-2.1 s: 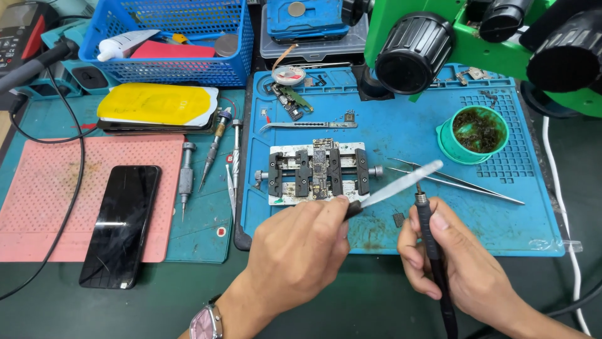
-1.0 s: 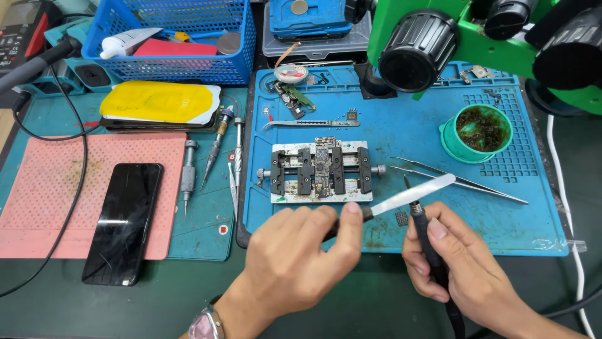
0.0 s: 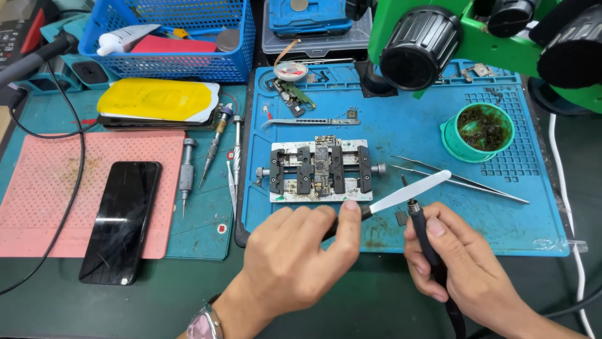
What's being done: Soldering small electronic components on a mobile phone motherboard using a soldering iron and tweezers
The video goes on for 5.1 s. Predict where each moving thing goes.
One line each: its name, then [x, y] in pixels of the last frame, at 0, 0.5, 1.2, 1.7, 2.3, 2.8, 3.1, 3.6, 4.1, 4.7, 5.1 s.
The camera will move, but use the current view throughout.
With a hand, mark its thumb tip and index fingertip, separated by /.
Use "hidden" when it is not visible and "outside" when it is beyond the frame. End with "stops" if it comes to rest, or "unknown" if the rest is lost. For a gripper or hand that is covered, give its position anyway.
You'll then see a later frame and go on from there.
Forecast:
black-handled metal spatula: [383, 204] [378, 201] [364, 194] [357, 191] [375, 200] [379, 206] [381, 204] [377, 212] [373, 210] [366, 207] [371, 212]
black soldering iron: [431, 254] [429, 256] [428, 263] [423, 262] [424, 263] [421, 263] [421, 265] [420, 272] stops
left hand: [355, 225]/[356, 207] [352, 221]/[352, 203] [332, 214]/[337, 199] [324, 210]/[329, 194] [349, 227]/[348, 204] [345, 231]/[347, 209] [353, 221]/[350, 203] [336, 207]/[346, 198] [328, 202]/[344, 198] [321, 203]/[339, 200] [322, 217]/[335, 200]
right hand: [428, 221]/[405, 238] [423, 229]/[412, 237] [419, 238]/[427, 246] [413, 243]/[423, 243] [411, 244]/[426, 243] [408, 249]/[422, 241] [406, 250]/[420, 244] [411, 260]/[413, 238] [407, 265]/[412, 249] stops

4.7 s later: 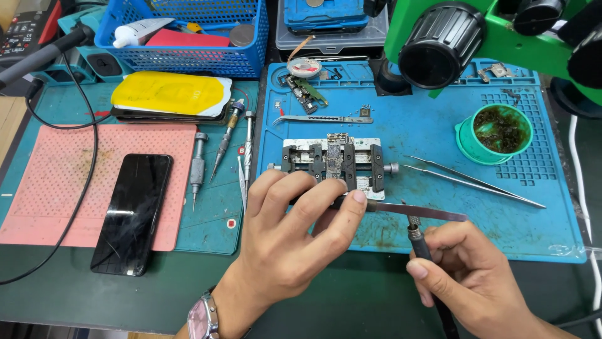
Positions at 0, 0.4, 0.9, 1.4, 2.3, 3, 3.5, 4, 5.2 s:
black-handled metal spatula: [386, 207] [392, 212] [378, 193] [376, 204] [373, 202] [241, 166] stops
black soldering iron: [432, 277] [435, 276] [434, 272] [431, 274] [430, 272] [451, 197] [369, 248] [374, 280] [381, 277]
left hand: [341, 201]/[359, 198] [342, 215]/[356, 198] [326, 199]/[346, 183] [313, 204]/[345, 191] [319, 204]/[346, 192] [251, 176]/[254, 137] [401, 256]/[406, 218] [398, 270]/[408, 250] [401, 272]/[402, 262]
right hand: [419, 264]/[428, 251] [424, 264]/[427, 249] [425, 260]/[434, 254] [420, 263]/[429, 256] [419, 260]/[428, 252] [451, 196]/[436, 192] [473, 216]/[441, 214] [436, 232]/[426, 212] [432, 230]/[421, 217]

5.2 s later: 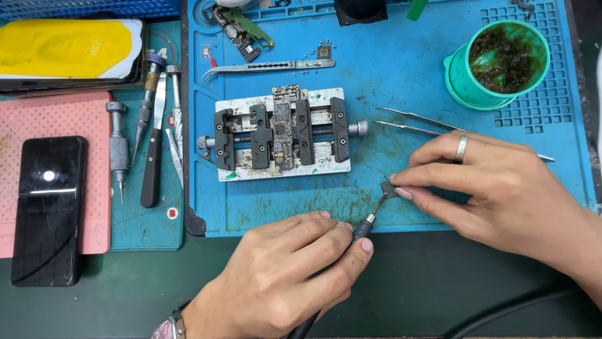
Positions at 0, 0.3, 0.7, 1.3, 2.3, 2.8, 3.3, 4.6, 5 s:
black soldering iron: [334, 273] [334, 271] [336, 269] [337, 274] [338, 277] [337, 271] [337, 267] [345, 266] [343, 269]
left hand: [358, 267]/[362, 249] [358, 264]/[361, 243] [359, 264]/[363, 240] [362, 264]/[363, 252] [362, 268]/[365, 254] [360, 267]/[363, 250] [358, 270]/[364, 239] [369, 266]/[373, 236] [364, 268]/[369, 240]
right hand: [406, 195]/[394, 180] [408, 196]/[395, 179] [405, 199]/[397, 180] [405, 202]/[397, 181] [406, 202]/[398, 181] [407, 201]/[396, 180] [405, 200]/[398, 181] [408, 204]/[395, 174] [412, 206]/[395, 169]

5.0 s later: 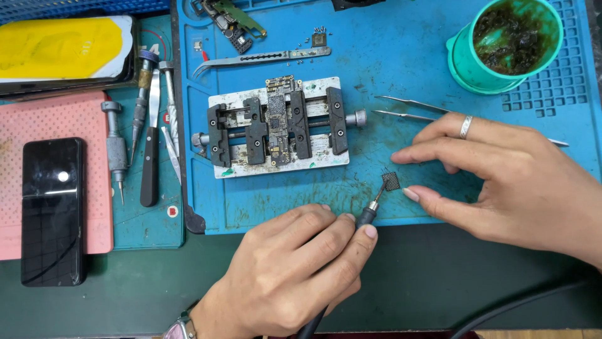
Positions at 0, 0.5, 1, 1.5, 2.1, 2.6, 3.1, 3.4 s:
black soldering iron: [342, 264] [339, 264] [330, 267] [321, 264] [321, 267] [289, 280] [290, 283] [290, 286]
left hand: [364, 263]/[369, 233] [361, 263]/[365, 235] [349, 264]/[352, 241] [345, 266]/[346, 238] [344, 269]/[345, 248] [307, 280]/[313, 266] stops

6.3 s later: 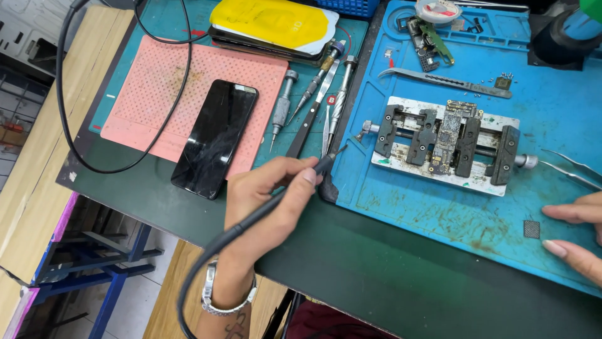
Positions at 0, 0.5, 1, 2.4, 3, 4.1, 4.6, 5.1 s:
black soldering iron: [275, 202] [254, 190] [270, 199] [255, 208] [251, 185] [292, 152] [434, 118] [400, 137]
left hand: [308, 171]/[316, 166] [287, 167]/[301, 166] [309, 178]/[316, 164] [297, 186]/[308, 180] [278, 164]/[291, 155] [305, 169]/[315, 128] [472, 129]/[468, 34] [447, 144]/[459, 84]

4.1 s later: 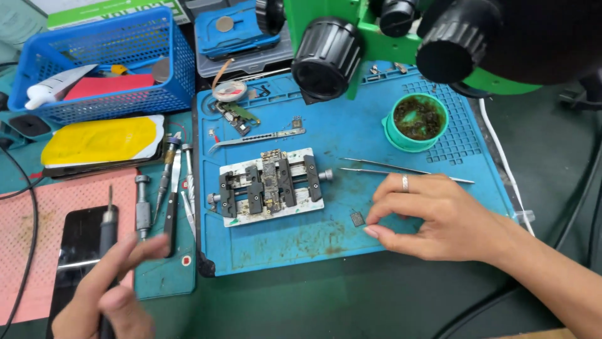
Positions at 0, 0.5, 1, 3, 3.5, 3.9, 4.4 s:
black soldering iron: [107, 268] [173, 208] [197, 213] [198, 236] [193, 250] [195, 240] [246, 245]
long straight steel tweezers: [406, 172] [406, 172] [406, 172] hidden hidden hidden [480, 107]
left hand: [118, 279]/[135, 233] [194, 207]/[183, 138] [234, 202]/[224, 156] [231, 216]/[210, 161] [207, 222]/[204, 202] [224, 199]/[201, 186] [274, 233]/[259, 216]

